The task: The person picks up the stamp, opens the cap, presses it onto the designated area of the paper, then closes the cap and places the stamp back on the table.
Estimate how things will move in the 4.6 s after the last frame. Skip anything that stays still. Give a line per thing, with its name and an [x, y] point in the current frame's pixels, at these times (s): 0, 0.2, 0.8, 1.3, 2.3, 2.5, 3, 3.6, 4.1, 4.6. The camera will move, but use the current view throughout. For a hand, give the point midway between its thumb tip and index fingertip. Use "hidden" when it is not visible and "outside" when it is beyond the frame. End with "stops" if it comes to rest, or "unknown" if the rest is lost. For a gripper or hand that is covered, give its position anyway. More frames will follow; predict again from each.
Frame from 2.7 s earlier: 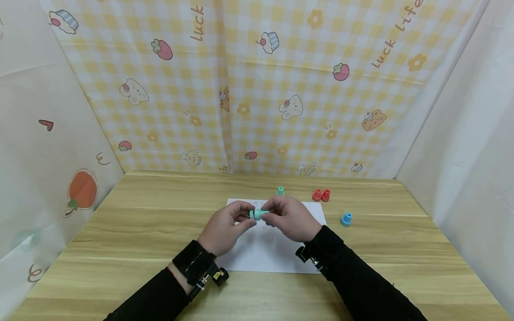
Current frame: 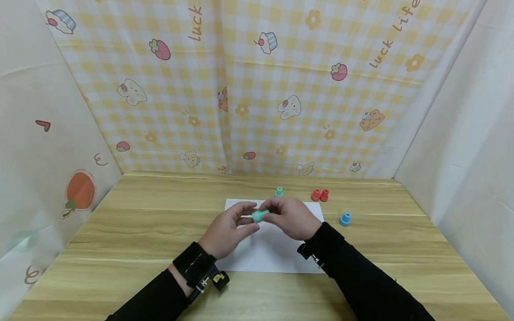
mint green stamp: [260, 216] [273, 198] [287, 189] [286, 192] stops
mint green stamp cap: [255, 218] [268, 202] [279, 199] [286, 196] stops
left hand: [255, 217] [253, 214] [247, 222] stops
right hand: [259, 215] [269, 199] [286, 186] [285, 188] [305, 182] [316, 186] [340, 209] [340, 216] [339, 218] [340, 220]

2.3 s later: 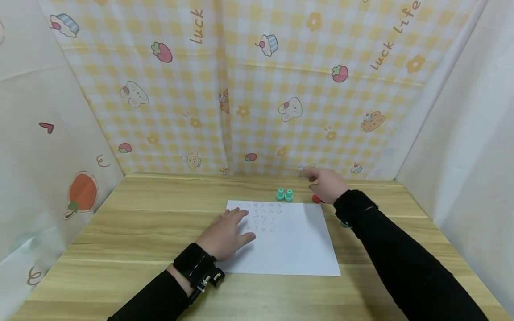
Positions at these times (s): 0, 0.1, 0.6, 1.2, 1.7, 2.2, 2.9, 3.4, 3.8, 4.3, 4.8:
blue stamp: [347, 220] [347, 220] [347, 220] [345, 223] [346, 225] [344, 225] [331, 217] [303, 213] [286, 216] [272, 220] [267, 222]
blue stamp cap: [344, 226] [344, 226] [344, 226] [345, 226] [345, 228] [344, 227] [329, 222] [300, 216] [283, 219] [269, 223] [261, 224]
right hand: [306, 183] [317, 187] [341, 211] [341, 217] [340, 219] [341, 222] [326, 217] [298, 211] [279, 214] [265, 220] [262, 222]

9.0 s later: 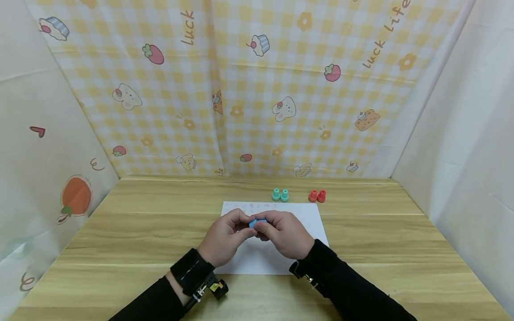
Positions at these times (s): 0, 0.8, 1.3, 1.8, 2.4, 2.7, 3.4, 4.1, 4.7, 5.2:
blue stamp: [258, 222] [258, 221] [274, 203] [280, 195] [277, 205] [276, 209] [275, 213] stops
blue stamp cap: [251, 224] [250, 223] [242, 214] stops
left hand: [252, 230] [251, 228] [244, 217] stops
right hand: [249, 225] [248, 224] [267, 205] [275, 199] [272, 206] [272, 211] [273, 214] stops

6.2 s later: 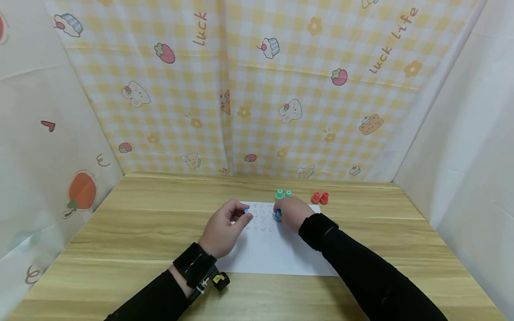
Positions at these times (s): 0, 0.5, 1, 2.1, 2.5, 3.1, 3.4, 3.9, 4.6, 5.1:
blue stamp: [278, 215] [278, 216] [278, 215] [282, 206] [292, 194] [271, 218] [269, 220] [267, 223] stops
blue stamp cap: [247, 210] [246, 211] [247, 212] [246, 211] [249, 213] [255, 219] [256, 221] [257, 222] stops
left hand: [248, 214] [248, 215] [248, 215] [247, 214] [250, 217] [257, 223] [257, 224] [259, 226] stops
right hand: [275, 217] [275, 218] [275, 218] [278, 209] [288, 197] [268, 222] [266, 224] [262, 227] stops

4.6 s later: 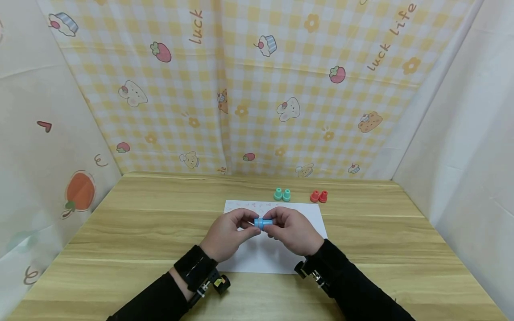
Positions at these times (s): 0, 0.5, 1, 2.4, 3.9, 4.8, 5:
blue stamp: [265, 223] [265, 224] [264, 224] [298, 193] stops
blue stamp cap: [256, 223] [257, 224] [256, 225] [295, 197] [295, 200] stops
left hand: [258, 226] [258, 227] [258, 229] [246, 225] [239, 221] unknown
right hand: [260, 227] [259, 228] [258, 229] [295, 191] stops

